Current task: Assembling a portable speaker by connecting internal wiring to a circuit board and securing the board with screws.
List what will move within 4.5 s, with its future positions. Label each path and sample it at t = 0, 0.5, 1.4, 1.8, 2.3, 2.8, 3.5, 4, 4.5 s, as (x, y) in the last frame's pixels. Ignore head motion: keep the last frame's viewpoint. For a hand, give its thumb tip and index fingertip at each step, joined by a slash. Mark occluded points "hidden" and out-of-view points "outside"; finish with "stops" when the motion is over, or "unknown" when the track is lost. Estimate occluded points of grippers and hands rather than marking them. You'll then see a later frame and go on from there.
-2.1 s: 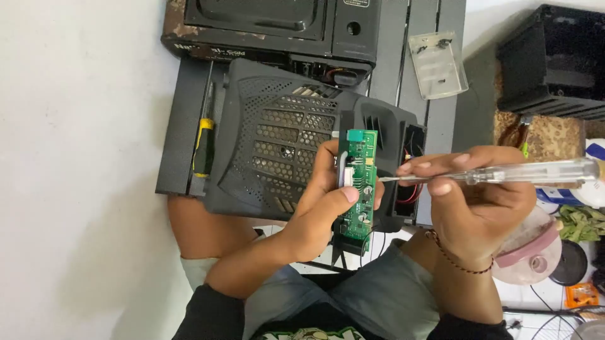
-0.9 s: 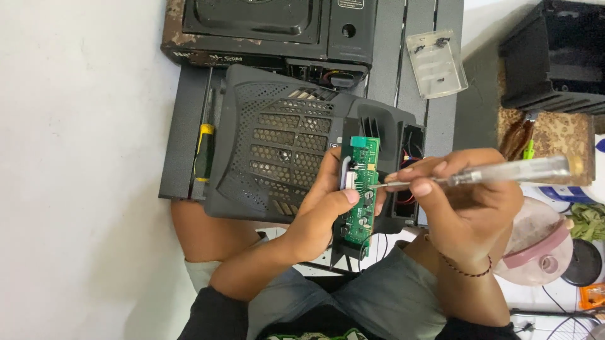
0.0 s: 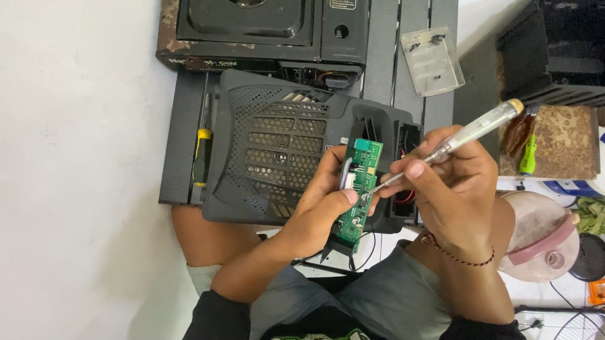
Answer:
clear-handled tester screwdriver: (449, 145) (454, 150) (433, 143) (455, 144) (450, 146) (456, 150) (456, 150) (463, 149) (425, 166)
left hand: (351, 198)/(360, 156) (354, 200)/(366, 159) (356, 201)/(365, 156) (357, 201)/(366, 157) (353, 204)/(367, 159) (352, 203)/(364, 156) (352, 205)/(364, 156) (350, 200)/(363, 155) (359, 208)/(364, 154)
right hand: (412, 166)/(424, 146) (411, 168)/(430, 152) (410, 161)/(414, 145) (420, 163)/(434, 143) (413, 167)/(426, 152) (418, 168)/(435, 153) (415, 170)/(434, 155) (418, 169)/(439, 154) (387, 195)/(383, 172)

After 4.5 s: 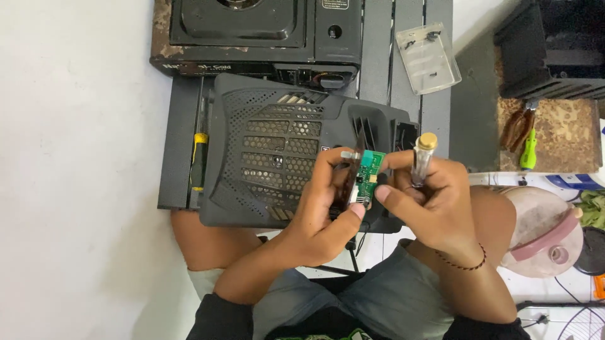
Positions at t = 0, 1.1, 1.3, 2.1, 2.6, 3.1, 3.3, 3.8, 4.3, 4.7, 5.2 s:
green circuit board with control panel: (362, 188) (360, 186) (359, 186) (356, 186) (338, 180) (340, 179) (338, 179) (349, 174) (363, 192) (374, 213) (376, 209)
clear-handled tester screwdriver: (422, 165) (417, 171) (414, 173) (401, 202) (458, 127) (430, 141) stops
wire lead with cream connector: hidden hidden hidden hidden (410, 160) (410, 160) (410, 160) (421, 186) (417, 195) (403, 210) (388, 206)
left hand: (356, 209)/(358, 155) (355, 207)/(359, 155) (352, 204)/(357, 155) (348, 197)/(353, 155) (338, 188)/(339, 142) (341, 178)/(346, 133) (332, 176)/(338, 129) (355, 171)/(350, 137) (368, 195)/(367, 161) (361, 205)/(371, 168) (370, 206)/(368, 166)
right hand: (385, 195)/(380, 172) (376, 194)/(373, 176) (374, 193)/(372, 178) (377, 182)/(368, 171) (455, 133)/(462, 131) (427, 146)/(436, 142) (439, 155)/(440, 169) (439, 177)/(432, 179) (425, 198)/(419, 190) (410, 209)/(401, 204) (394, 207)/(390, 205)

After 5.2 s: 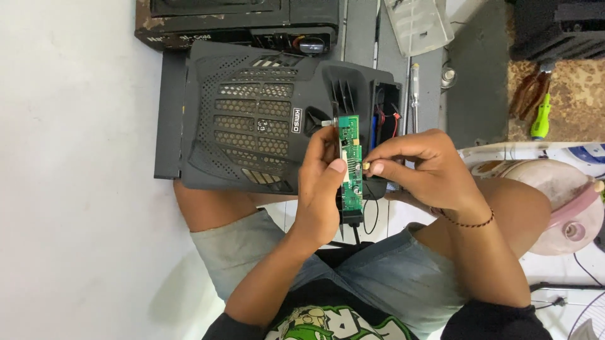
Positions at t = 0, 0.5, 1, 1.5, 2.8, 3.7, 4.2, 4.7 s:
green circuit board with control panel: (350, 167) (353, 167) (360, 168) (363, 168) stops
left hand: (339, 162)/(344, 125) (342, 161)/(348, 128) (353, 165)/(354, 131) (363, 168)/(359, 132) (361, 176)/(361, 129) (357, 179)/(354, 131) (359, 181)/(356, 131) (364, 178)/(363, 128)
right hand: (374, 168)/(369, 165) (377, 163)/(376, 155) (380, 162)/(380, 155) (380, 161)/(382, 157) (381, 160)/(383, 164) (378, 169)/(377, 157) (371, 165)/(372, 158) (374, 161)/(374, 161)

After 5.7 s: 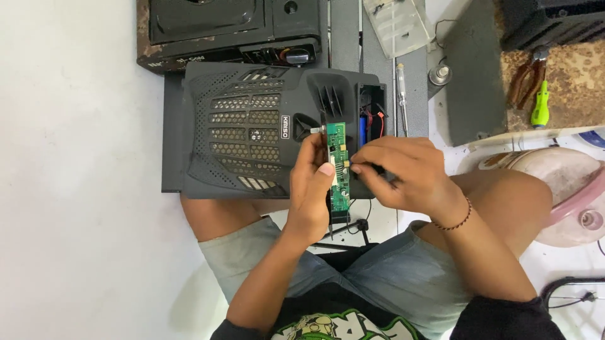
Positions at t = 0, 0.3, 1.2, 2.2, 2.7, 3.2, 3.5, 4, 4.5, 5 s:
green circuit board with control panel: (337, 171) (336, 169) (338, 170) (334, 169) (333, 165) (335, 174) (340, 171) (328, 162) (333, 161) (333, 159)
wire lead with cream connector: (350, 165) (345, 164) (345, 159) (342, 159) (341, 161) (356, 170) (362, 174) (368, 165) stops
red-black wire lead with red connector: (382, 124) (382, 124) (382, 124) (382, 124) (382, 124) (382, 124) (382, 124) (385, 138) (386, 135) (395, 127)
left hand: (328, 166)/(333, 133) (330, 165)/(331, 130) (333, 165)/(338, 131) (330, 165)/(336, 130) (332, 166)/(338, 132) (325, 172)/(336, 140) (335, 174)/(340, 140) (321, 157)/(325, 131) (326, 153)/(329, 129) (326, 152)/(329, 127)
right hand: (358, 158)/(357, 160) (354, 158)/(353, 162) (349, 163)/(352, 155) (350, 161)/(348, 161) (350, 161)/(345, 164) (365, 166)/(355, 164) (356, 165)/(353, 163) (387, 121)/(389, 117) (404, 104)/(391, 109) (408, 92)/(410, 88)

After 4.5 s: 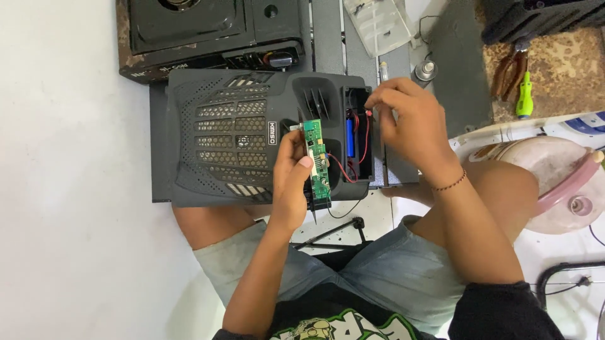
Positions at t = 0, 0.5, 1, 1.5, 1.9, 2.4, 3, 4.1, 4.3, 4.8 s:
green circuit board with control panel: (317, 163) (316, 161) (316, 159) (318, 157) (323, 147) (327, 148) stops
red-black wire lead with red connector: (367, 135) (374, 127) (371, 143) (355, 144) (344, 141) (346, 135) stops
left hand: (308, 157)/(311, 132) (308, 155)/(311, 130) (308, 152)/(310, 129) (309, 149)/(314, 124) (314, 134)/(316, 107) (322, 138)/(327, 115) (327, 136)/(331, 113) (332, 143)/(331, 114) stops
right hand: (383, 103)/(371, 109) (386, 91)/(387, 87) (372, 119)/(370, 117) (358, 132)/(353, 124) (346, 144)/(340, 127) (345, 133)/(348, 124) (346, 128)/(343, 129) (349, 138)/(349, 133) (349, 139)/(347, 133) (347, 132)/(345, 131)

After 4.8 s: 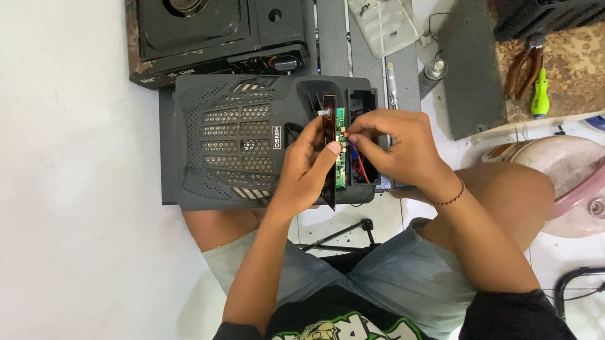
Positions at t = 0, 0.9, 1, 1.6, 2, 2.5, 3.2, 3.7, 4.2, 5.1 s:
red-black wire lead with red connector: (350, 137) (349, 137) (349, 135) (349, 134) (350, 136) (350, 137) (352, 138) (355, 141) (367, 155) (360, 152)
left hand: (335, 145)/(336, 116) (338, 147)/(329, 110) (334, 147)/(331, 109) (335, 147)/(332, 108) (338, 149)/(332, 110) (339, 151)/(333, 108) (339, 152)/(333, 109) (343, 157)/(336, 113) (356, 168)/(340, 118) (349, 164)/(340, 116)
right hand: (354, 134)/(352, 133) (354, 130)/(351, 131) (353, 129)/(352, 130) (349, 131)/(348, 128) (352, 130)/(353, 131) (353, 131)/(354, 133) (356, 137)/(353, 132) (359, 139)/(358, 138) stops

